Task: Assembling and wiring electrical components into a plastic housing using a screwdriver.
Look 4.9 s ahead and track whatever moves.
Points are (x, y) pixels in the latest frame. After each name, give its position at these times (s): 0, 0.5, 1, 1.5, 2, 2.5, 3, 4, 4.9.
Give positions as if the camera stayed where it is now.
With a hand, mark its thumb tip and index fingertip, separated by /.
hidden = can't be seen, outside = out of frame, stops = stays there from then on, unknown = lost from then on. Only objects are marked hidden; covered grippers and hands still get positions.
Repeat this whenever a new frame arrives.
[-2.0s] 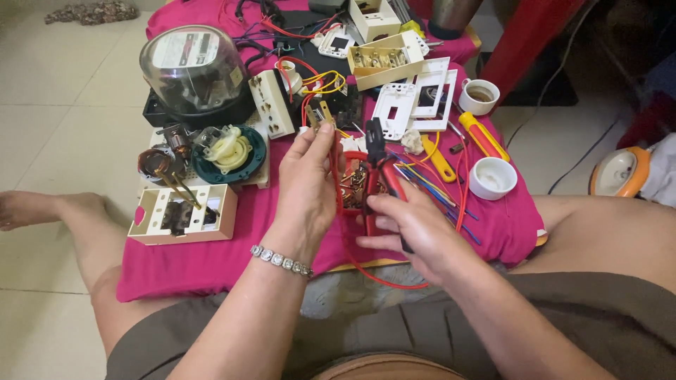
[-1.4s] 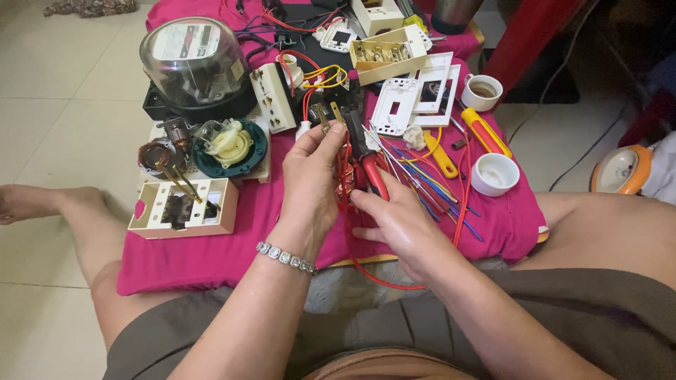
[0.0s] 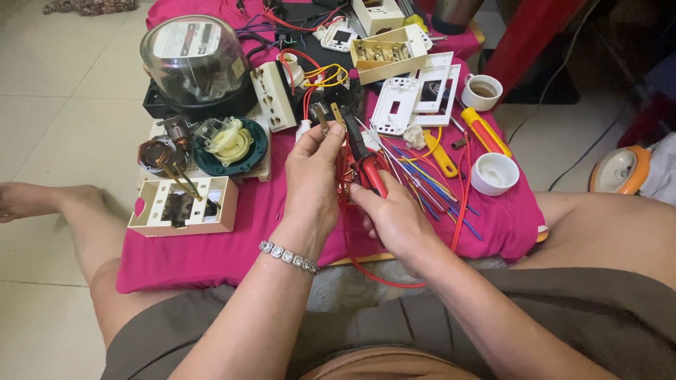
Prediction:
red and black handled cutting pliers: (363, 158) (430, 126) (430, 139) (416, 142) hidden hidden hidden (426, 153) (426, 153)
red cord with brass plug pins: (363, 272) (360, 270) (356, 271) (355, 271) (356, 275) (356, 275) (353, 273) stops
left hand: (338, 127)/(335, 126) (327, 130)/(326, 130) (324, 137)/(322, 140) (332, 133)/(333, 141) (354, 143)/(354, 147) (356, 153)/(355, 153) (327, 147)/(322, 148) (338, 170)/(326, 157) (323, 164)/(315, 158)
right hand: (349, 192)/(354, 204) (402, 149)/(417, 139) (424, 160)/(444, 132) (407, 158)/(431, 129) (358, 125)/(359, 136) (367, 127)/(370, 140) (384, 145)/(384, 139) (385, 191)/(387, 184) (374, 151)/(373, 144)

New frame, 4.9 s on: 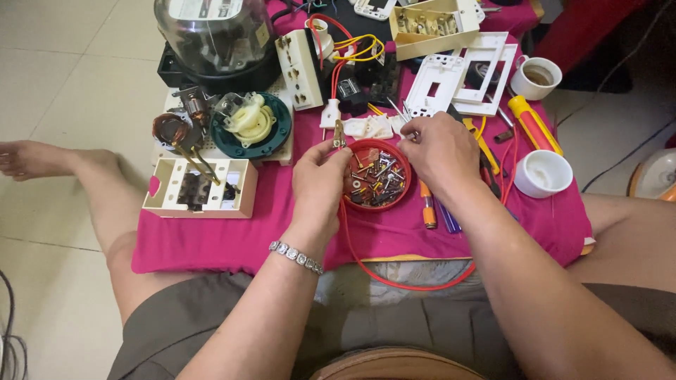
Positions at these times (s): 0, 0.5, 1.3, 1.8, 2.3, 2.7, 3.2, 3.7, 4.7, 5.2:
red cord with brass plug pins: (369, 272) (366, 275) (388, 271) (404, 264) stops
white plug housing half: (399, 126) (408, 134) (395, 166) (382, 151) (388, 155) (393, 159) (398, 159) (405, 159) (409, 159) (407, 154)
left hand: (349, 152)/(339, 143) (350, 149)/(351, 144) (383, 152)/(373, 146) (377, 162)/(368, 132) (378, 154)/(370, 129) (384, 157)/(374, 133) (392, 158)/(380, 137) (403, 162)/(386, 138) (405, 154)/(391, 137) (396, 147)/(386, 135)
right hand: (405, 140)/(404, 132) (413, 156)/(417, 152) (380, 193)/(386, 183) (418, 180)/(414, 162) (407, 185)/(418, 174) (415, 177)/(417, 173) (410, 183)/(424, 177) (412, 180)/(429, 178) (401, 185)/(423, 183) (411, 178)/(432, 177)

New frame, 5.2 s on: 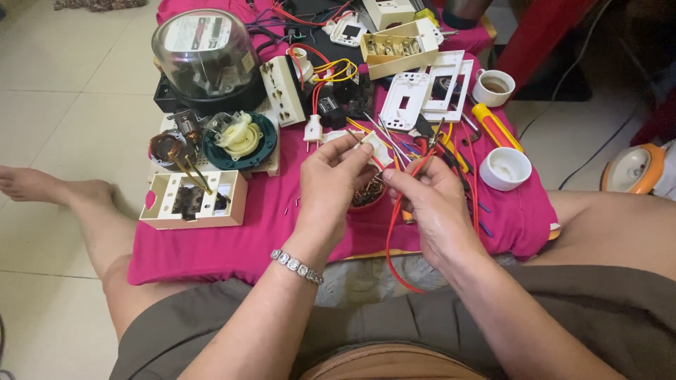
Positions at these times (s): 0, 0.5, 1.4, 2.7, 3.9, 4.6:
left hand: (368, 147)/(361, 139) (372, 145)/(366, 137) (372, 143)/(374, 130) (348, 129)/(363, 137) (377, 150)/(371, 126) (371, 151)/(372, 130)
right hand: (384, 173)/(403, 173) (382, 173)/(395, 162) (383, 177)/(391, 166) (381, 170)/(384, 167) (383, 172)/(392, 163) (385, 172)/(392, 160)

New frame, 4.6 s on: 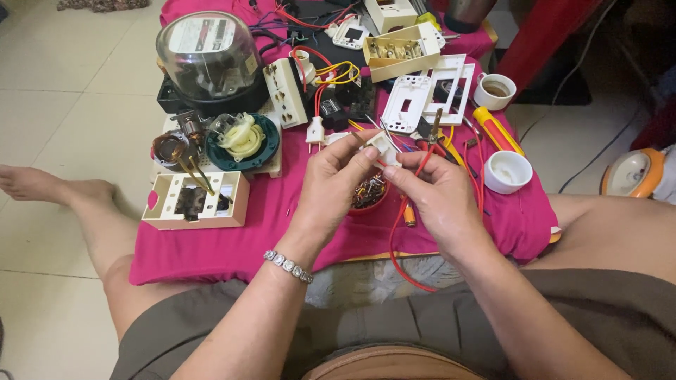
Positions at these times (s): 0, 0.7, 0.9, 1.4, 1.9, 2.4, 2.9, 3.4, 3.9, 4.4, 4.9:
white plug housing half: (383, 150) (382, 150) (384, 151) (393, 148) (393, 149) (393, 149) (392, 150) (394, 151) (395, 153) stops
left hand: (373, 152)/(375, 132) (375, 154)/(377, 138) (380, 154)/(382, 137) (391, 152)/(393, 133) (390, 157)/(389, 130) (386, 151)/(388, 132) (385, 151)/(386, 133) (386, 155)/(386, 133) (390, 157)/(392, 136) (392, 157)/(391, 142) (397, 158)/(395, 140)
right hand: (387, 173)/(394, 161) (386, 171)/(388, 168) (390, 170)/(389, 172) (395, 166)/(396, 172) (396, 167)/(396, 172) (394, 169)/(396, 177) (392, 169)/(395, 177) (391, 170)/(392, 176) (390, 170)/(392, 177) stops

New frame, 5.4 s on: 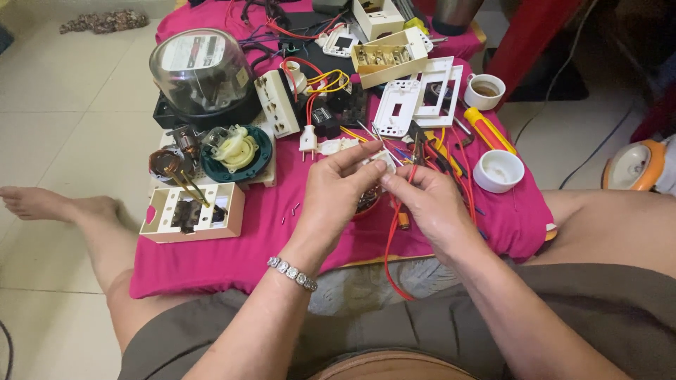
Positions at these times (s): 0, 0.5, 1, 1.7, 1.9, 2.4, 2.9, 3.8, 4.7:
white plug housing half: (383, 163) (372, 166) (370, 165) (369, 164) (369, 164) (372, 169) (373, 177) stops
left hand: (383, 167)/(378, 141) (369, 164)/(363, 145) (368, 164)/(363, 146) (381, 172)/(376, 144) (381, 173)/(375, 149) (384, 181)/(378, 161) (380, 182)/(377, 167) (380, 186)/(378, 168) (382, 188)/(380, 172)
right hand: (384, 180)/(385, 186) (395, 181)/(390, 165) (385, 179)/(385, 172) (386, 185)/(385, 179) (387, 185)/(385, 180) (392, 185)/(390, 185) (393, 190)/(392, 193) stops

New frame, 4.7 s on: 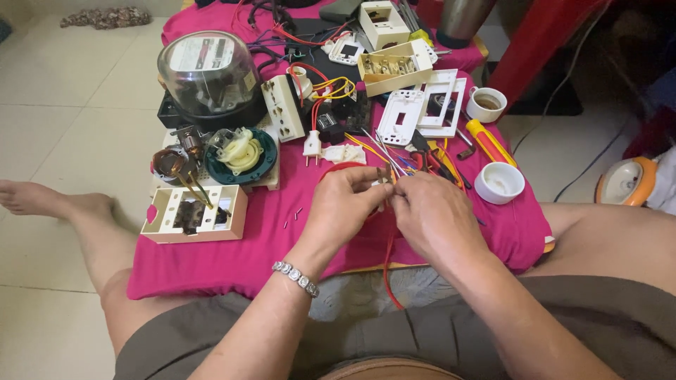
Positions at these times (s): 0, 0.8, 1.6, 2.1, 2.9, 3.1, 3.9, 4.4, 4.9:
red cord with brass plug pins: (386, 265) (383, 264) (389, 262) (387, 262) (384, 263) (376, 260) (364, 253) (364, 255) (385, 264)
white plug housing half: (381, 185) (380, 189) (378, 180) (376, 182) (363, 186) (351, 182) (336, 174) (345, 179) (380, 192)
white plug cover half: (345, 154) (345, 154) (345, 154) (345, 154) (345, 154) (345, 154) (333, 141) (361, 152) (395, 164)
left hand: (389, 194)/(386, 178) (388, 182)/(384, 171) (376, 166)/(372, 160) (374, 167)/(371, 163) (363, 169)/(360, 170) (349, 162)/(347, 164) (336, 157)/(334, 162) (347, 164)/(345, 164) (382, 178)/(377, 176)
right hand: (399, 198)/(397, 204) (394, 197)/(396, 201) (381, 192)/(381, 195) (381, 192)/(378, 194) (367, 193)/(366, 199) (353, 190)/(354, 197) (339, 151)/(346, 136) (370, 167)/(380, 145) (393, 182)/(397, 145)

